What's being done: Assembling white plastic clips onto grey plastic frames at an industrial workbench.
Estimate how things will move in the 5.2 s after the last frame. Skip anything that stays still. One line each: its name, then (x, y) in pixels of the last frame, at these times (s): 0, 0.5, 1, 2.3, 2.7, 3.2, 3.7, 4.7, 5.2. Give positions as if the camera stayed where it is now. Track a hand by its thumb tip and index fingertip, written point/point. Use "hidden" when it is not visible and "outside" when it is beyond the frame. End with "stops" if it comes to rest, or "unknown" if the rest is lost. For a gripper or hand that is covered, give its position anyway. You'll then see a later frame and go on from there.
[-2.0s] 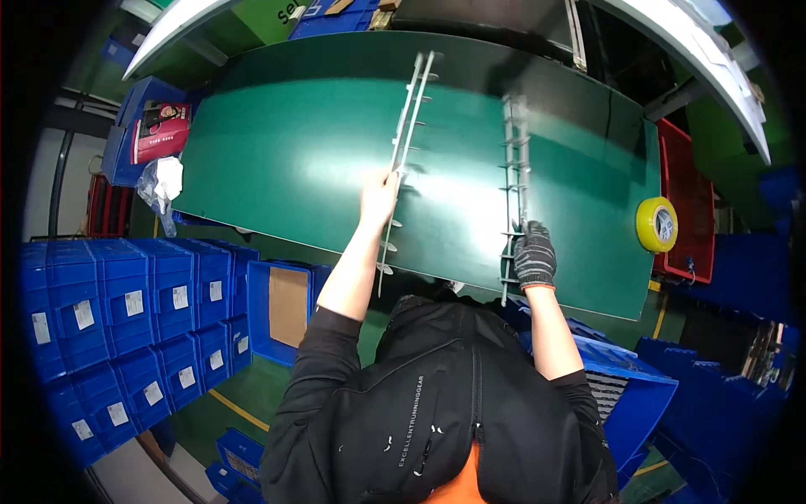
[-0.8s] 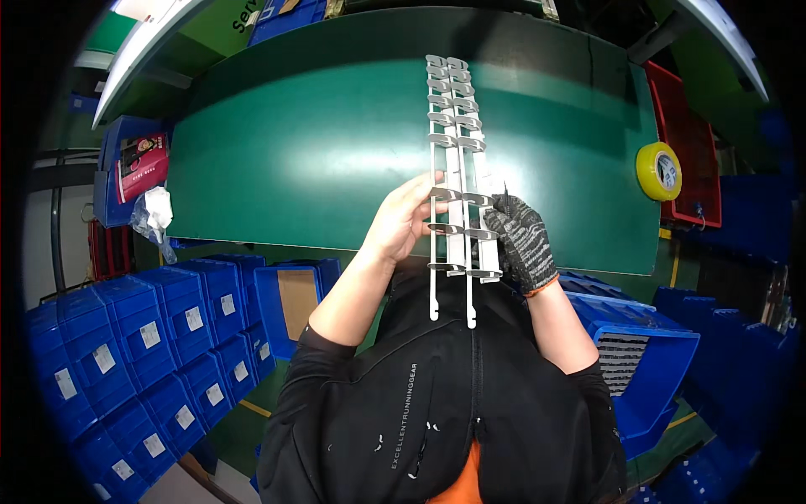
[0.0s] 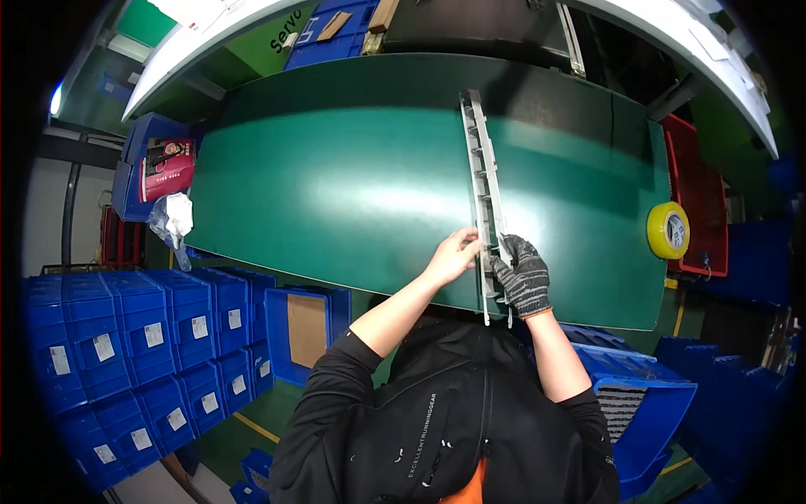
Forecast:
grey plastic louvre frame: (479, 202) (490, 188) (624, 230) (639, 233) stops
grey plastic louvre frame: (492, 202) (502, 186) (635, 235) (651, 235) stops
grey plastic louvre frame: hidden hidden hidden outside (491, 5) (489, 33) (426, 175) (451, 231) (441, 258)
grey plastic louvre frame: hidden hidden hidden (536, 11) (536, 11) (508, 48) (449, 179) (448, 193) (448, 193)
small metal trimming cutter: (551, 249) (552, 281) (553, 307) (569, 319) (568, 316) (570, 305) (553, 275) (522, 173) (526, 208)
left hand: (479, 241)/(478, 233) (505, 200)/(484, 185) (635, 229)/(621, 211) (405, 25)/(408, 11) (497, 29)/(503, 19) (463, 92)/(462, 87) (412, 286)/(418, 274) (398, 288)/(404, 280) (437, 269)/(452, 259)
right hand: (495, 261)/(507, 241) (494, 263)/(510, 241) (545, 317)/(549, 309) (566, 316)/(555, 328) (565, 312)/(553, 325) (562, 306)/(557, 310) (541, 282)/(538, 282) (495, 182)/(491, 185) (527, 218)/(513, 224)

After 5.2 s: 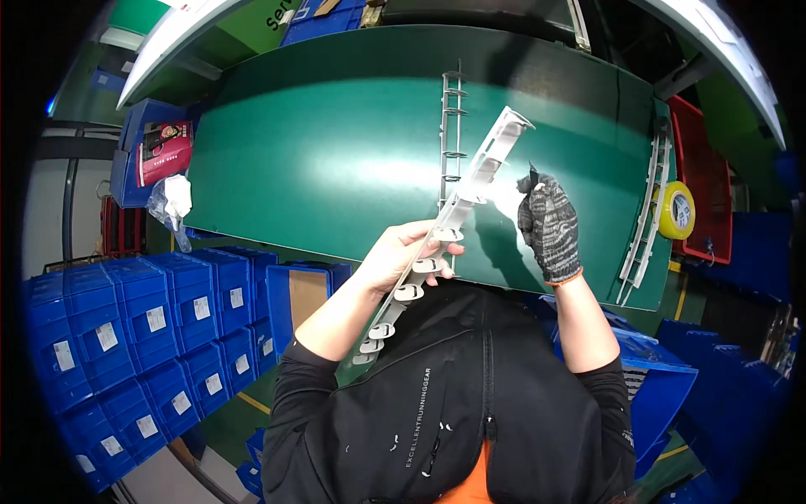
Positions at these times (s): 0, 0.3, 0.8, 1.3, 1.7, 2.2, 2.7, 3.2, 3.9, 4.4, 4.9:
grey plastic louvre frame: (443, 227) (458, 234) (459, 240) (446, 245) (458, 258) (474, 229) (489, 237) (456, 222) (513, 169) (486, 163) (486, 162)
small metal trimming cutter: (530, 176) (514, 195) (518, 220) (481, 230) (526, 199) (513, 211) (501, 223) (496, 226) (512, 200) (463, 221) (511, 230)
left hand: (438, 238)/(454, 228) (446, 247)/(460, 240) (451, 253)/(463, 242) (445, 248)/(459, 241) (446, 257)/(476, 248) (425, 255)/(444, 246) (440, 264)/(461, 250) (454, 254)/(456, 251) (467, 247)/(464, 227) (430, 225)/(442, 227) (439, 223)/(437, 226)
right hand: (531, 186)/(517, 193) (523, 211)/(519, 210) (525, 234)/(518, 230) (489, 239)/(498, 232) (524, 195)/(489, 199) (534, 200)/(519, 213) (506, 230)/(498, 224) (504, 235)/(502, 239) (496, 215)/(493, 215) (477, 230)/(470, 226) (507, 237)/(490, 256)

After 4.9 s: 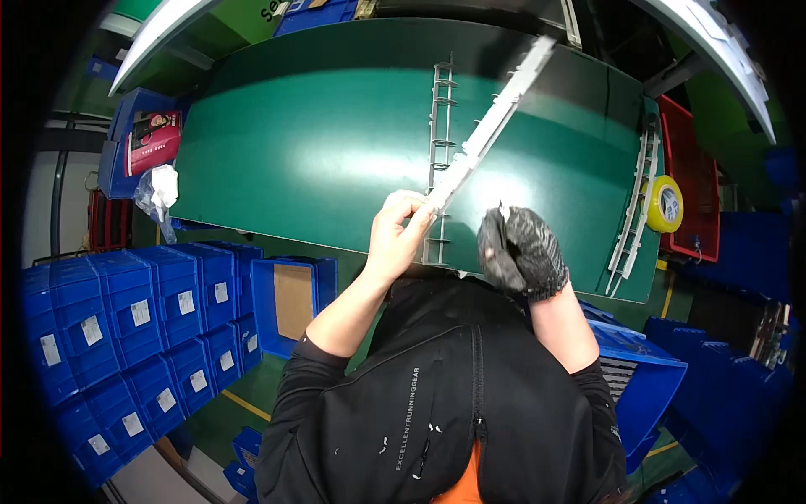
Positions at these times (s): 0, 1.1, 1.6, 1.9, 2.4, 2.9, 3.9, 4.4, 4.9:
grey plastic louvre frame: (479, 145) (426, 149) (376, 152) (382, 144) stops
grey plastic louvre frame: (440, 151) (440, 151) (441, 155) (436, 157) (264, 214) (389, 261) (385, 267) (404, 260) (443, 196)
small metal trimming cutter: (502, 213) (424, 217) (431, 187) (431, 193) (431, 207) (430, 227) (437, 223) (471, 208) (465, 213)
left hand: (429, 210)/(427, 213) (392, 182)/(411, 180) (368, 202)/(372, 198) (341, 167)/(344, 162) (142, 131)/(166, 110) (416, 202)/(421, 207) (420, 207)/(430, 213) (439, 200)/(445, 204) (450, 205)/(448, 197)
right hand: (499, 219)/(481, 239) (434, 219)/(433, 218) (428, 199)/(445, 189) (445, 216)/(453, 205) (489, 207)/(477, 207) (437, 243)/(443, 238) (438, 241)/(436, 234) (475, 218)/(475, 225) (470, 212)/(470, 217)

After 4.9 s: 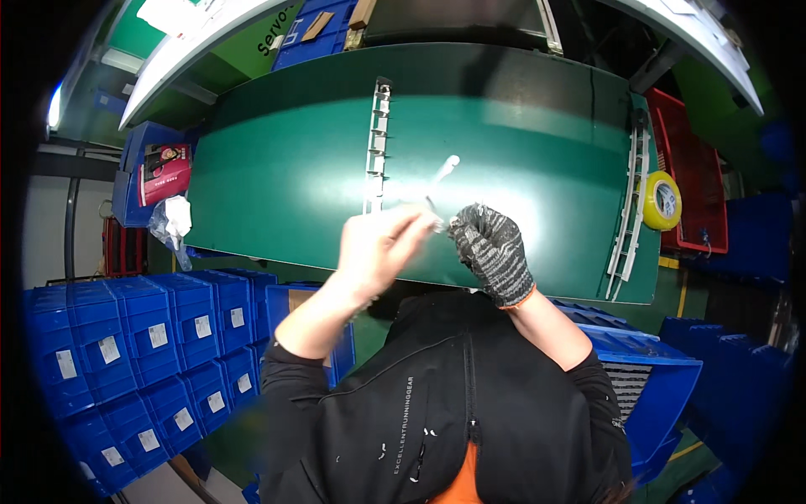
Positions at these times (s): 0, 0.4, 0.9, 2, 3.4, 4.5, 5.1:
grey plastic louvre frame: (422, 214) (245, 200) (359, 235) (422, 236) (399, 236) (413, 221) (412, 235)
small metal trimming cutter: (448, 228) (468, 218) (560, 179) (488, 167) (427, 234) (449, 202) (475, 202)
left hand: (428, 222)/(428, 214) (99, 274)/(119, 286) (233, 249)/(258, 283) (424, 204)/(450, 234) (396, 202)/(424, 217) (411, 208)/(413, 215) (422, 211)/(412, 227)
right hand: (453, 227)/(454, 232) (446, 232)/(442, 236) (530, 175)/(523, 172) (455, 189)/(449, 185) (441, 246)/(444, 235) (462, 217)/(455, 215) (478, 211)/(465, 222)

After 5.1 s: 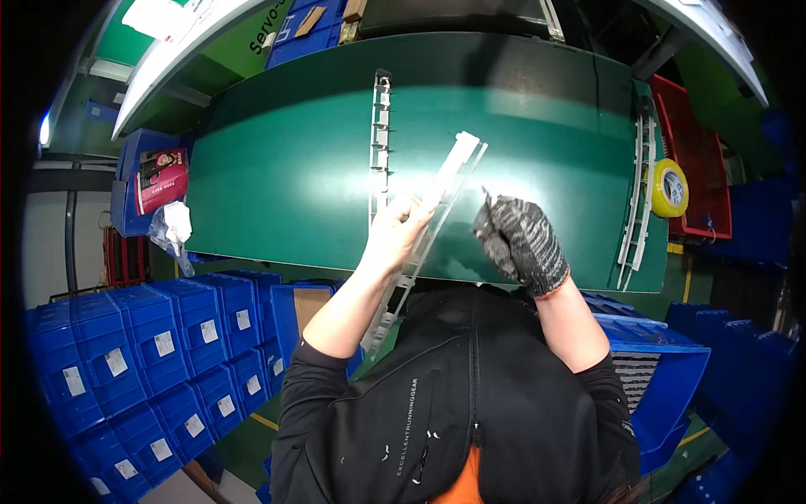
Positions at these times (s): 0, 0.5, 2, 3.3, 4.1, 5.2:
grey plastic louvre frame: (379, 157) (379, 157) (379, 157) (398, 178) (436, 207) (457, 151)
grey plastic louvre frame: (422, 233) (512, 195) (471, 160) (465, 184) (462, 205) (469, 154)
small metal trimming cutter: (487, 198) hidden (461, 221) (485, 203) (493, 219) hidden
left hand: (431, 208)/(420, 225) (411, 249)/(420, 252) (430, 227)/(443, 238) (399, 213)/(398, 204) (430, 229)/(435, 213) (467, 164)/(452, 161)
right hand: (490, 207)/(478, 219) (613, 141)/(605, 137) (471, 234)/(471, 233) (477, 218)/(481, 206) (482, 242)/(474, 231) (472, 221)/(491, 194)

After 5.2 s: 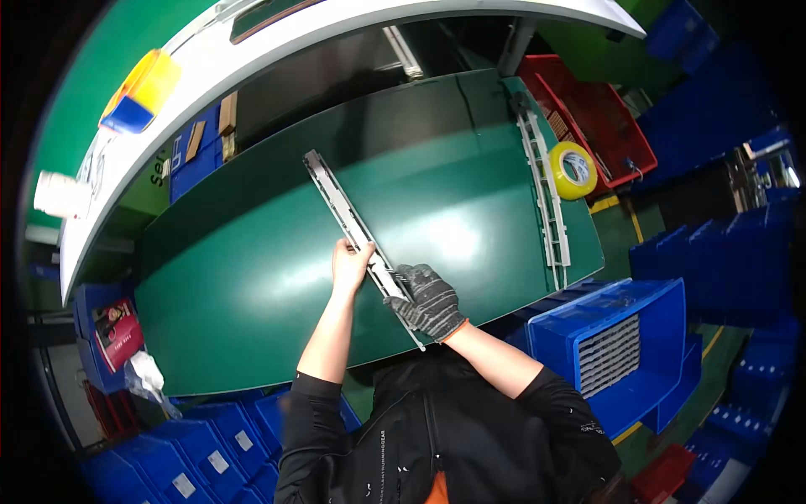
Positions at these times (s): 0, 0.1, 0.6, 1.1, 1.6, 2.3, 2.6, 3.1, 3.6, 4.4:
grey plastic louvre frame: (354, 242) (397, 229) (516, 191) (525, 192) (531, 198) stops
grey plastic louvre frame: (365, 239) (408, 226) (526, 190) (533, 190) (540, 196) stops
small metal trimming cutter: hidden hidden hidden (508, 288) (505, 296) (567, 320) (550, 327) (536, 298) (457, 291) (479, 288)
left hand: (371, 243)/(358, 244) (409, 224)/(394, 222) (525, 187)/(504, 181) (535, 192)/(512, 187) (485, 150)/(476, 126) (506, 353)/(527, 338) (391, 271)/(385, 240) (451, 300)/(455, 290) (287, 298)/(273, 289) (296, 260)/(287, 246)
right hand: (392, 300)/(400, 268) (444, 281)/(455, 259) (530, 309)/(535, 299) (507, 299)/(509, 289) (505, 307)/(505, 298) (563, 329)/(564, 320) (546, 334)/(546, 328) (529, 306)/(527, 301) (456, 298)/(450, 303) (471, 295)/(468, 304)

